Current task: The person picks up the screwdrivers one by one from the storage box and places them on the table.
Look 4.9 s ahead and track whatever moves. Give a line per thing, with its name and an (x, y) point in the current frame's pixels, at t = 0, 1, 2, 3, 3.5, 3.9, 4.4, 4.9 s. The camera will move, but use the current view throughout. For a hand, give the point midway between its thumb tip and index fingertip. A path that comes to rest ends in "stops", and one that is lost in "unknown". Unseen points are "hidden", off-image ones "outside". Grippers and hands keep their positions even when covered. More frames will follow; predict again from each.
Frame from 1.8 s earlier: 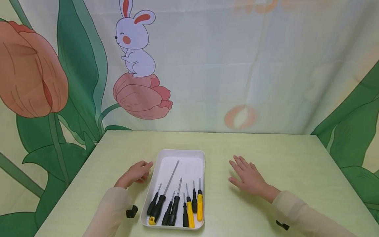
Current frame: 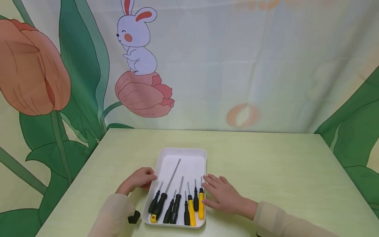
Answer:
yellow-handled screwdriver: (201, 200) (201, 200) (200, 201) (197, 200) (196, 194) (195, 189) (198, 181) (206, 172)
right hand: (197, 184) (195, 186) (194, 186) (192, 188) (191, 184) (191, 181) (192, 174) (200, 166)

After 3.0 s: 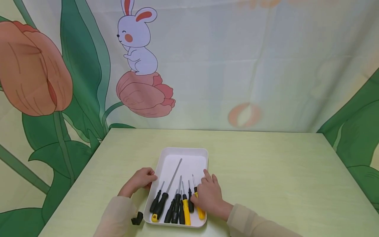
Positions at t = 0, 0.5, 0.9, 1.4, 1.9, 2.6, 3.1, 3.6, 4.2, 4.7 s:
yellow-handled screwdriver: (198, 199) (197, 194) (196, 189) (199, 181) (207, 172) (219, 170) (222, 171) stops
right hand: (193, 187) (192, 183) (192, 181) (193, 174) (201, 166) (210, 163) (214, 164) stops

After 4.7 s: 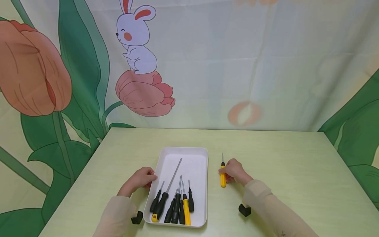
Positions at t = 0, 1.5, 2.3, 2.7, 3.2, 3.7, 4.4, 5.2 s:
right hand: (214, 165) (215, 165) (216, 163) (211, 164) (204, 166) (198, 171) (190, 176) (186, 182)

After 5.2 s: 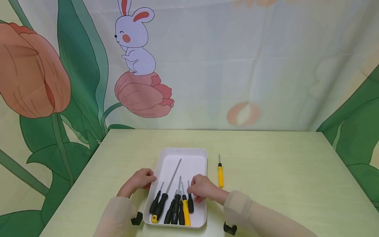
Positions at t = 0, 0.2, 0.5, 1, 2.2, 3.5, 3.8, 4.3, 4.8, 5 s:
small black screwdriver: (190, 199) (190, 199) (190, 199) (190, 199) (190, 199) (188, 193) (188, 192) (192, 187) (198, 180) (201, 176)
right hand: (186, 183) (185, 184) (185, 185) (185, 185) (184, 188) (185, 182) (184, 181) (186, 176) (192, 169) (195, 167)

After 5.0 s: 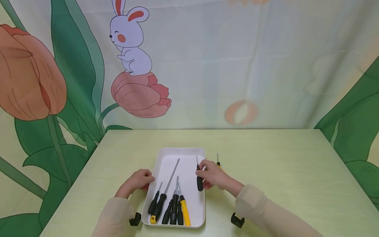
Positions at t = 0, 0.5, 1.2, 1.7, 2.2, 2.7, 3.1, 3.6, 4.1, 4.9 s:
small black screwdriver: (199, 176) (207, 172) (217, 168) (222, 168) (225, 171) stops
right hand: (193, 167) (200, 163) (209, 160) (214, 160) (216, 163) (216, 165) (217, 166) (217, 167) (217, 167) (220, 163)

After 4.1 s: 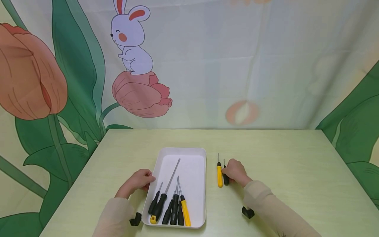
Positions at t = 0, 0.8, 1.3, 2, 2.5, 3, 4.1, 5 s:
right hand: (217, 167) (221, 163) (221, 158) (214, 158) (206, 162) (199, 169) (184, 184) (182, 193)

